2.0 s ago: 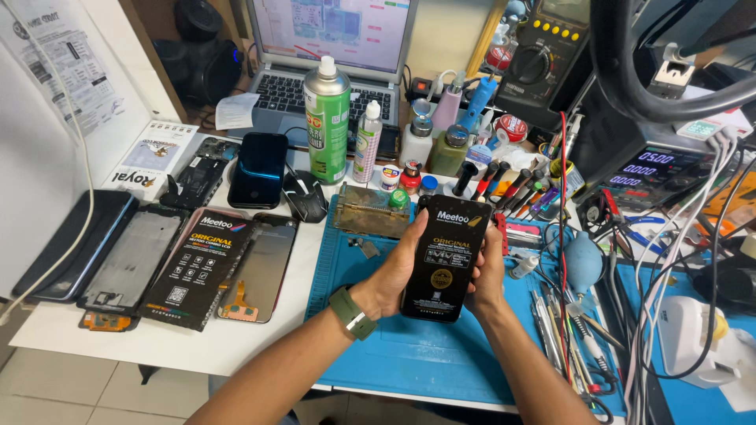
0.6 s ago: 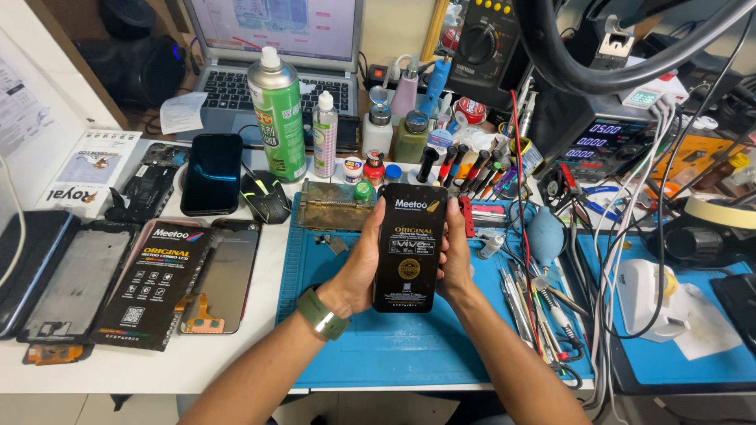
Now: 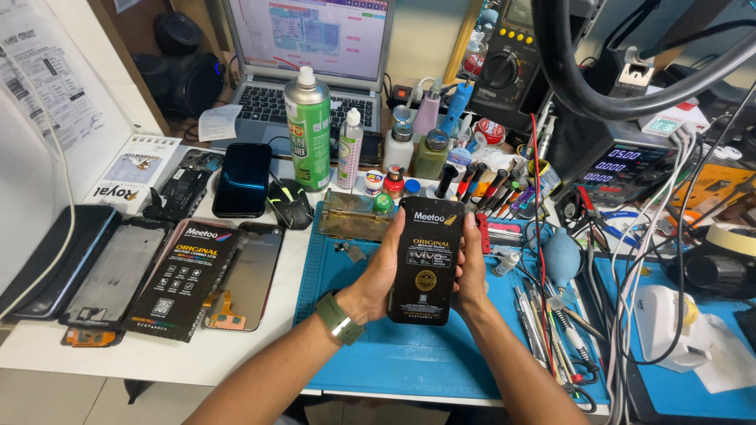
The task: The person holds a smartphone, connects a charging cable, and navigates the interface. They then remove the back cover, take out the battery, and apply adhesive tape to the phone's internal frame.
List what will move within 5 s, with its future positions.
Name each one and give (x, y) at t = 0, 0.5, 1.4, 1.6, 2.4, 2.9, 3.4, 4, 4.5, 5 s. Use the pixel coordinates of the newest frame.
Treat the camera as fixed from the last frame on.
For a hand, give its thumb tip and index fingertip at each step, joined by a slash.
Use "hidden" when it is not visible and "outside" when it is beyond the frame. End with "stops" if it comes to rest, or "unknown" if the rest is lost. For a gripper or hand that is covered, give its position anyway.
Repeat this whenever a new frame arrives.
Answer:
smartphone with Meetoo screen film: (426, 261) (427, 261) (427, 259) (427, 260) (428, 259) (427, 259) (428, 259) (425, 257) (415, 249) (409, 242)
left hand: (408, 214)/(461, 250) (410, 214)/(463, 248) (410, 216)/(460, 246) (411, 216)/(461, 242) (411, 217)/(461, 235) (411, 216)/(463, 246) (412, 216)/(462, 245) (407, 210)/(462, 245) (390, 205)/(452, 228) (383, 200)/(445, 218)
right hand: (472, 221)/(462, 271) (472, 220)/(463, 271) (475, 220)/(465, 271) (475, 222)/(464, 272) (474, 223)/(465, 273) (473, 221)/(465, 270) (474, 222)/(466, 271) (471, 222)/(464, 269) (480, 80)/(522, 81) (500, 51)/(513, 76)

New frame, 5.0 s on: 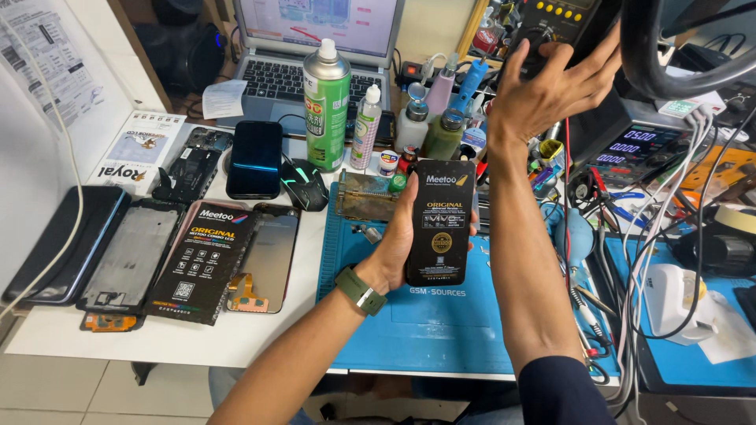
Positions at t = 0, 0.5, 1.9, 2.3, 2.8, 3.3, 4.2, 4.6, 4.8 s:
smartphone with Meetoo screen film: (441, 223) (440, 223) (449, 241) (455, 241) (448, 240) (440, 245) (447, 340) (434, 326) (428, 318)
left hand: (416, 180)/(476, 199) (414, 180)/(474, 199) (430, 197)/(483, 227) (451, 190)/(497, 231) (451, 196)/(481, 216) (424, 193)/(476, 217) (420, 292)/(481, 310) (397, 278)/(474, 293) (392, 271)/(467, 288)
right hand: (535, 25)/(548, 52) (547, 48)/(564, 47) (492, 200)/(478, 249) (499, 203)/(486, 255) (495, 204)/(481, 252) (497, 204)/(457, 227) (505, 364)/(495, 290) (509, 350)/(497, 309) (492, 339)/(481, 309)

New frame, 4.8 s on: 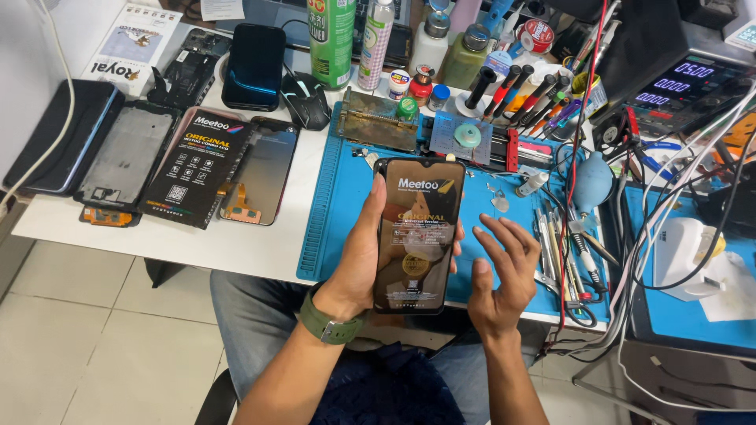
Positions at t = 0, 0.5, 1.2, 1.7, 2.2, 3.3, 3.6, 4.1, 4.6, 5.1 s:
smartphone with Meetoo screen film: (417, 236) (418, 253) (404, 233) (403, 238) (403, 241) (407, 241) (427, 244) (424, 241) (430, 255) (429, 258)
metal tweezers: hidden (533, 274) (533, 274) (533, 274) (515, 264) hidden hidden hidden hidden hidden
left hand: (383, 183)/(462, 210) (394, 208)/(445, 212) (380, 193)/(429, 215) (382, 200)/(429, 220) (377, 202)/(429, 220) (380, 200)/(436, 223) (406, 201)/(450, 223) (410, 196)/(439, 211) (414, 214)/(457, 230) (412, 217)/(455, 231)
right hand: (483, 267)/(476, 238) (459, 261)/(452, 246) (449, 257)/(446, 244) (450, 255)/(445, 246) (513, 275)/(504, 249) (511, 240)/(509, 226) (485, 238)/(460, 222) (472, 235)/(447, 225) (478, 248)/(462, 247) (478, 249)/(460, 248)

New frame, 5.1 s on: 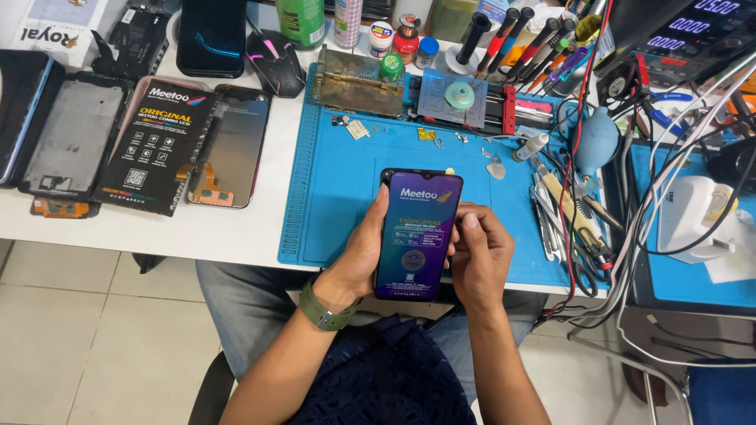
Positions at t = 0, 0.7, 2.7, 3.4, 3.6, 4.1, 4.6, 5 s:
smartphone with Meetoo screen film: (417, 236) (419, 221) (444, 282) (446, 280) (440, 283) (443, 282) stops
white charging cable: hidden hidden (666, 341) (571, 201) (566, 199) (558, 201) (556, 193) (558, 205)
left hand: (396, 193)/(446, 206) (377, 185)/(458, 182) (417, 246)/(493, 254) (419, 273)/(480, 272) (412, 285)/(429, 272) (417, 283)/(448, 272) (423, 281)/(470, 251) (430, 280)/(479, 280)
right hand: (471, 224)/(451, 223) (537, 371)/(530, 365) (643, 366)/(615, 364) (527, 234)/(506, 230) (516, 236)/(492, 236) (500, 242)/(480, 242) (484, 238)/(483, 244) (476, 247)/(484, 240)

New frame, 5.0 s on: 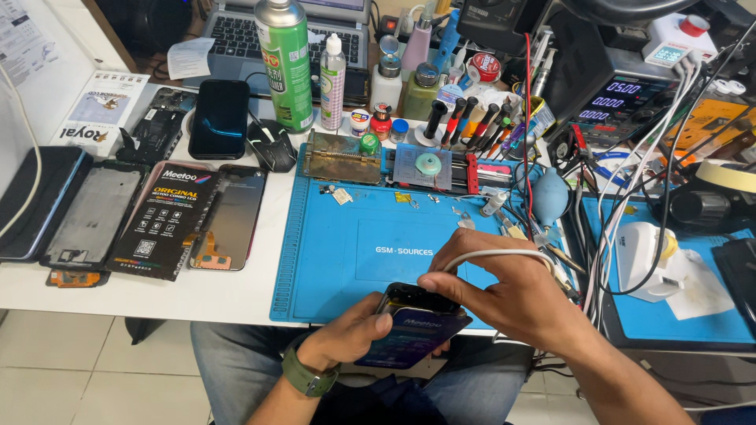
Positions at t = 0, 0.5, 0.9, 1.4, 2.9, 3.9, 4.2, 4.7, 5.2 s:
smartphone with Meetoo screen film: (413, 327) (412, 321) (398, 284) (397, 286) (393, 282) stops
white charging cable: (490, 251) (487, 235) (433, 192) stops
left hand: (394, 324)/(446, 324) (391, 310)/(438, 328) (370, 244)/(436, 256) (369, 247)/(433, 259) (367, 244)/(428, 256) (365, 241)/(425, 255) (364, 241)/(418, 250) (363, 243)/(424, 256) (366, 240)/(424, 257)
right hand: (425, 290)/(433, 284) (421, 273)/(425, 274) (484, 277)/(449, 242) (455, 305)/(457, 280) (433, 330)/(436, 298) (385, 384)/(375, 354) (394, 320)/(410, 266) (428, 328)/(429, 299) (380, 377)/(368, 347)

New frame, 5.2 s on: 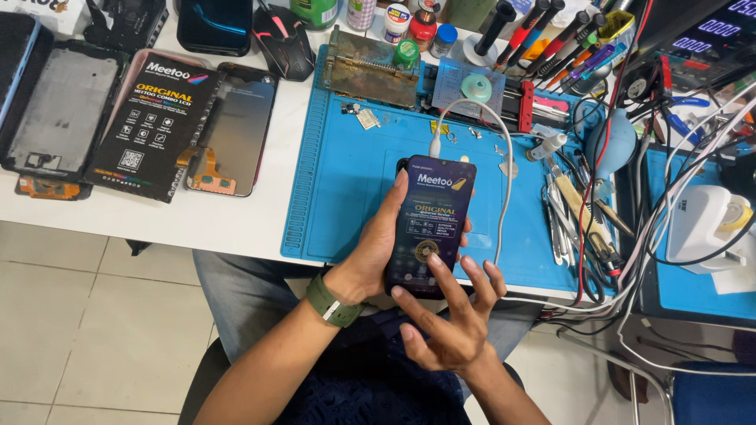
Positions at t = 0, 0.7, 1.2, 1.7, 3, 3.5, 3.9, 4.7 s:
left hand: (405, 180)/(469, 206) (399, 179)/(467, 202) (398, 179)/(464, 206) (398, 179)/(468, 199) (399, 179)/(466, 202) (397, 178)/(463, 206) (396, 178)/(464, 202) (400, 178)/(463, 192)
right hand: (409, 335)/(396, 300) (436, 330)/(427, 296) (445, 285)/(475, 239) (431, 323)/(437, 286) (430, 322)/(430, 285) (415, 321)/(413, 289) (449, 314)/(447, 284) (430, 267)/(450, 208)

